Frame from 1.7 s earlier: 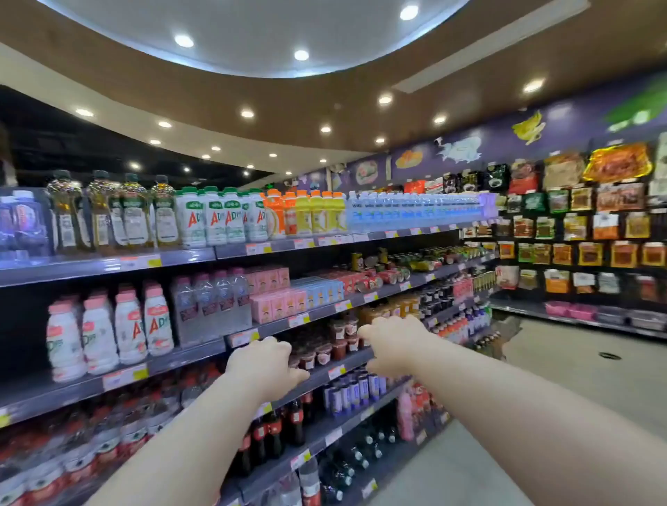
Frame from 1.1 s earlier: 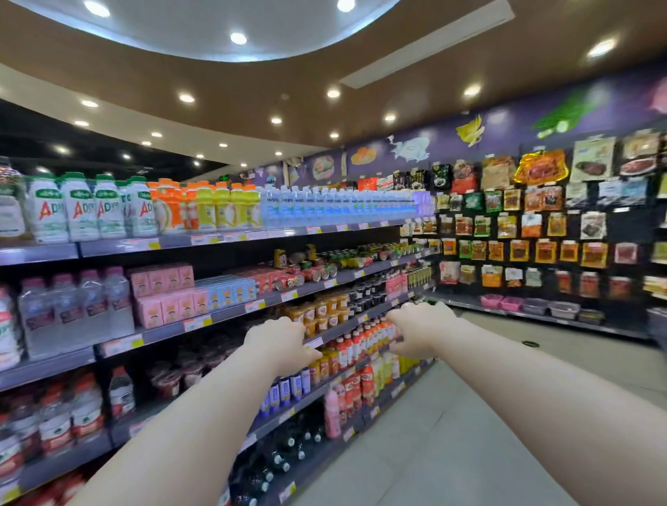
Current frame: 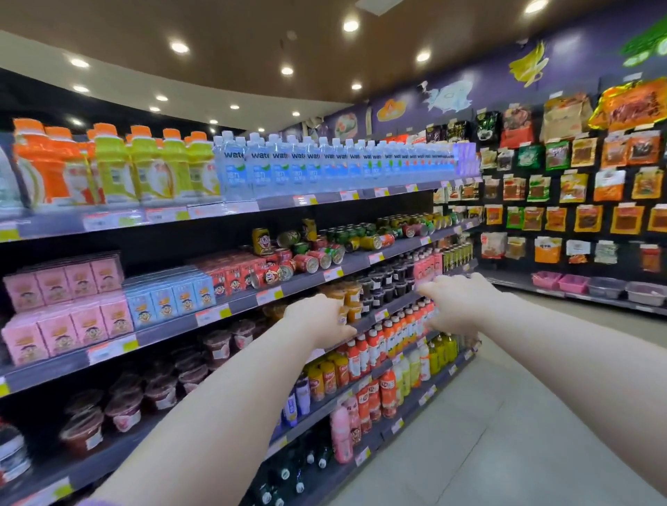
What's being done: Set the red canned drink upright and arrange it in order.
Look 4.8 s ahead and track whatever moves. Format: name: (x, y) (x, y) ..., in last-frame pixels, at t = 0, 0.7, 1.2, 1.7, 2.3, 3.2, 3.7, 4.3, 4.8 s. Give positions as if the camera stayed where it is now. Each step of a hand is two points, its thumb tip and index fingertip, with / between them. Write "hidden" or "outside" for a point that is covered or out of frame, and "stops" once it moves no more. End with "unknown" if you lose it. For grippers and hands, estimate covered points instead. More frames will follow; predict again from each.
left hand: (358, 325)/(335, 311) (365, 277)/(348, 269) (347, 263)/(333, 259) (311, 262)/(297, 256) (274, 283)/(256, 264) (278, 266)/(261, 251) (284, 263)/(269, 248) (290, 263)/(280, 249) (302, 260)/(296, 249)
right hand: (419, 316)/(415, 288) (403, 268)/(394, 257) (367, 257)/(360, 247) (330, 257)/(320, 248) (299, 271)/(281, 258) (295, 265)/(278, 253) (293, 258)/(282, 250) (303, 255)/(290, 244) (310, 256)/(303, 253)

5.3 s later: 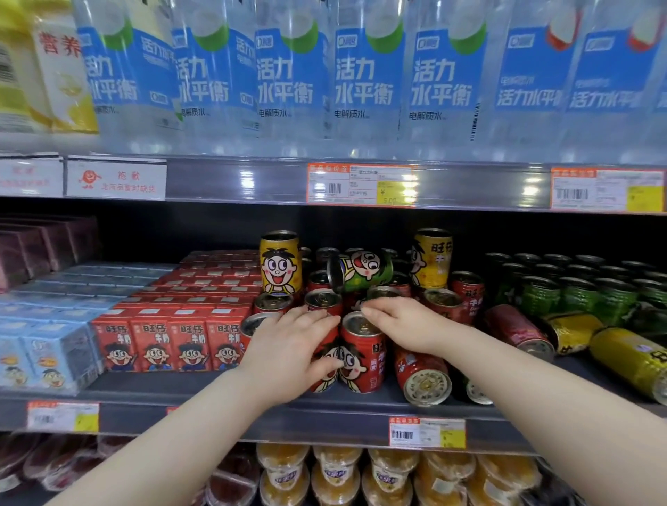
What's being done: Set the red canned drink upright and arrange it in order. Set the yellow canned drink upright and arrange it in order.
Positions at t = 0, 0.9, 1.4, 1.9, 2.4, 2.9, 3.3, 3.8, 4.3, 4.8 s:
red milk can: (323, 365) (313, 346) stops
red milk can: (422, 376) (421, 357) (436, 364) (428, 366) (423, 359) stops
green milk can: (477, 388) (477, 388) (513, 373) (490, 369) (483, 368) (479, 368) (475, 368) (472, 369) (462, 356) (462, 356)
red milk can: (518, 334) (518, 334) (518, 334) (518, 334) (514, 334) (502, 352) (516, 350) (515, 368) (532, 386) (535, 360)
yellow milk can: (633, 361) (633, 361) (633, 361) (633, 361) (633, 361) (633, 361) (633, 361) (633, 361) (612, 350) (610, 367)
left hand: (346, 353)/(342, 306) (381, 354)/(383, 304) (437, 366)/(434, 306) (436, 366)/(433, 307) (481, 378)/(484, 317) (478, 377)/(482, 317) (481, 375)/(484, 316) (492, 381)/(485, 318) (596, 353)/(554, 301) (575, 364)/(538, 311)
right hand: (360, 307)/(355, 302) (405, 307)/(404, 321) (477, 394)/(447, 326) (450, 316)/(447, 328) (507, 364)/(500, 308) (496, 361)/(481, 320) (522, 328)/(515, 331) (524, 310)/(505, 334) (618, 379)/(606, 323) outside/(617, 333)

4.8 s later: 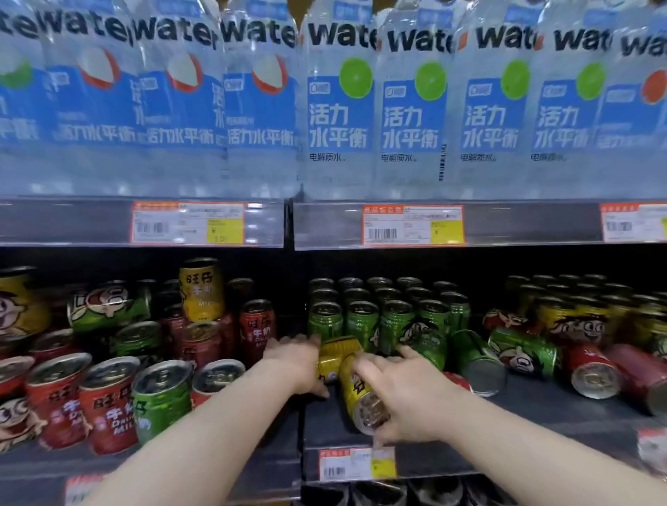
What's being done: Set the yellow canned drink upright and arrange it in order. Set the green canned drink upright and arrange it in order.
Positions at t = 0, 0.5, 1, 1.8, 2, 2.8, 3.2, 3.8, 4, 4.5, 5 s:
yellow milk can: (337, 358) (307, 374) (303, 390) (303, 380) stops
yellow milk can: (364, 394) (363, 382) (348, 377) (350, 384) (350, 384) (348, 383) (353, 403) stops
red milk can: (456, 383) (456, 383) (456, 383) (407, 384) (403, 387) (391, 388) (398, 392) (404, 394) (406, 393) (407, 393) (420, 394)
green milk can: (425, 345) (425, 345) (425, 345) (425, 345) (425, 345) (425, 345) (421, 347) (427, 356) (426, 370) (429, 354) (432, 370)
green milk can: (477, 363) (477, 363) (477, 363) (477, 363) (477, 363) (477, 375) (503, 373) stops
left hand: (327, 393)/(316, 339) (312, 380)/(300, 330) (322, 386)/(323, 326) (360, 384)/(368, 329) (361, 385)/(368, 330) (357, 346)/(364, 319) (414, 347)/(393, 344) (406, 346)/(395, 340) (408, 348)/(394, 340) (408, 347)/(394, 338) (422, 336)/(403, 329)
right hand: (375, 437)/(350, 360) (360, 414)/(345, 347) (345, 365)/(346, 324) (403, 393)/(401, 333) (397, 403)/(399, 336) (465, 356)/(446, 339) (433, 367)/(421, 324) (430, 360)/(420, 315) (438, 376)/(417, 343) (439, 364)/(415, 315) (469, 303)/(466, 302)

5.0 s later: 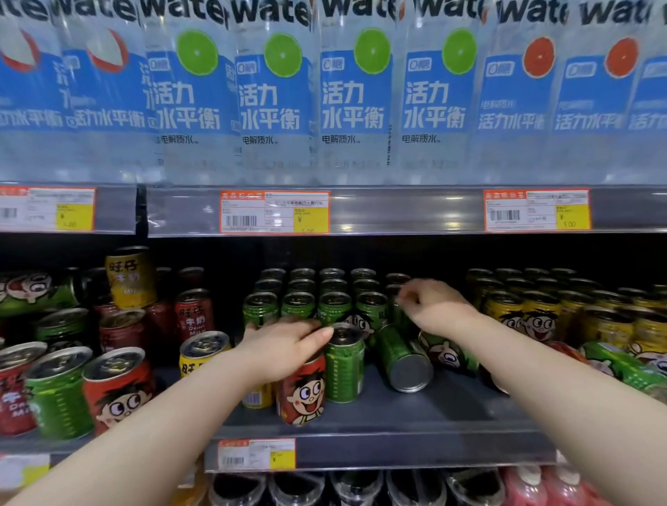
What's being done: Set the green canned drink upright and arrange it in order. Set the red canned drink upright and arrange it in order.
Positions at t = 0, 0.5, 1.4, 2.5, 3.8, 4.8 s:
green milk can: (344, 363) (345, 368) (333, 352) stops
green milk can: (402, 359) (391, 359) (410, 377) (389, 367) stops
green milk can: (449, 351) (449, 351) (443, 342) (414, 353) (403, 324) (403, 324)
red milk can: (450, 315) (450, 315) (450, 315) (445, 313) (439, 379) (430, 367)
red milk can: (513, 364) (513, 364) (513, 364) (513, 364) (503, 364) (504, 380)
red milk can: (572, 376) (572, 376) (572, 376) (572, 376) (572, 376) (547, 378)
left hand: (330, 328)/(325, 320) (360, 360)/(362, 318) (424, 385)/(417, 319) (430, 356)/(419, 314) (463, 383)/(460, 322) (508, 392)/(482, 323)
right hand: (393, 295)/(395, 294) (380, 362)/(393, 330) (446, 358)/(448, 311) (437, 323)/(446, 296) (495, 371)/(484, 326) (500, 353)/(495, 332)

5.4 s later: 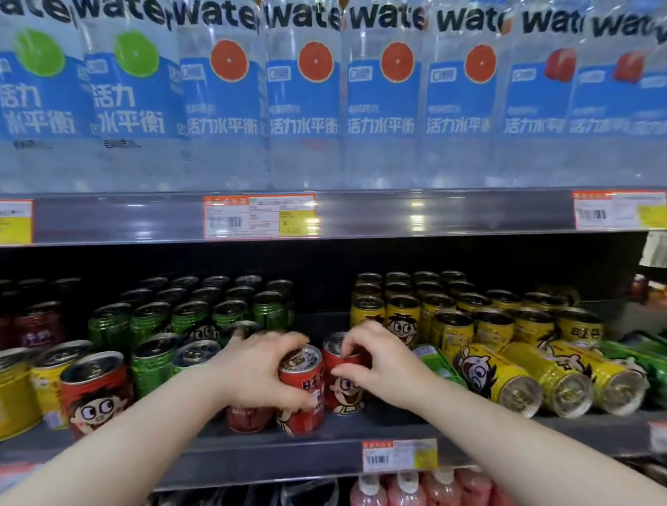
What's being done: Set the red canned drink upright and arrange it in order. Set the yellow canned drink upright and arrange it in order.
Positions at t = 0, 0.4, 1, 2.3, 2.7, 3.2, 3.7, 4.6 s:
green milk can: (438, 366) (441, 387) (402, 372) (394, 363) (389, 357) (383, 349) (377, 342) (377, 342)
yellow milk can: (499, 379) (499, 379) hidden (435, 373) (436, 378) (432, 378) (425, 373) (413, 365)
yellow milk can: (549, 379) (549, 379) (549, 379) (549, 379) (548, 380) (503, 376) (480, 387) (483, 388)
yellow milk can: (598, 377) (598, 377) (598, 377) (598, 377) (598, 377) (598, 377) (579, 370) (516, 378)
left hand: (320, 405)/(312, 333) (362, 374)/(361, 328) (363, 373)/(359, 329) (391, 362)/(386, 319) (465, 351)/(444, 319) (444, 369)/(447, 320) (504, 397)/(490, 325) (518, 396)/(496, 328)
right hand: (330, 367)/(336, 350) (405, 407)/(413, 341) (369, 327)/(392, 330) (429, 365)/(418, 328) (539, 406)/(513, 336) (496, 372)/(489, 331) (554, 384)/(558, 329) (523, 398)/(520, 328)

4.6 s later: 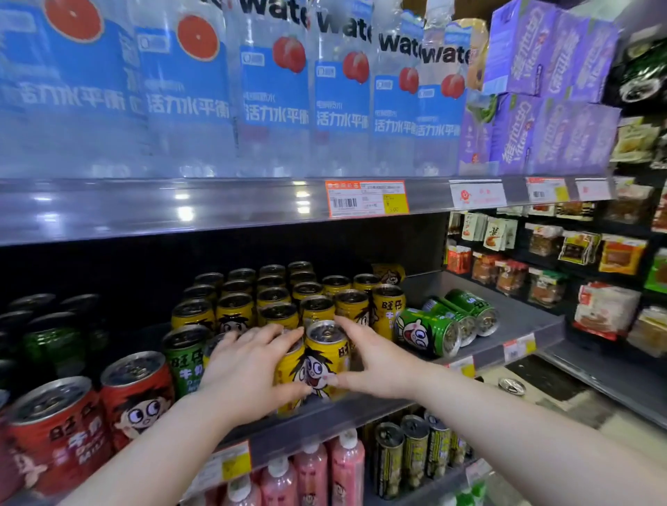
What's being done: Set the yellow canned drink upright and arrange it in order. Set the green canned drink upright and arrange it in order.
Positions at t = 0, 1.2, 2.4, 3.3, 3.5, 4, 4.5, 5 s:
green milk can: (426, 333) (439, 331) (389, 333) (397, 329) (397, 329) (397, 329) (397, 329) hidden
green milk can: (451, 319) (451, 319) (429, 323) (432, 316) (432, 316) (432, 316) (432, 316) (439, 324)
green milk can: (474, 311) (475, 298) (482, 290) (471, 301) (461, 304) (464, 303) (467, 300) (478, 298)
yellow milk can: (388, 274) (388, 274) (388, 274) (390, 272) (381, 272) (377, 281) (454, 303) (456, 269)
left hand: (317, 377)/(305, 314) (454, 351)/(430, 297) (407, 336)/(363, 296) (477, 296)/(447, 275) (463, 295)/(428, 273) (464, 295)/(432, 270) (464, 295)/(436, 267) (457, 279)/(419, 272)
right hand: (325, 377)/(330, 310) (472, 284)/(453, 281) (426, 319)/(410, 295) (422, 273)/(413, 266) (409, 276)/(396, 260) (405, 287)/(392, 265) (486, 299)/(458, 272) (500, 281)/(459, 250)

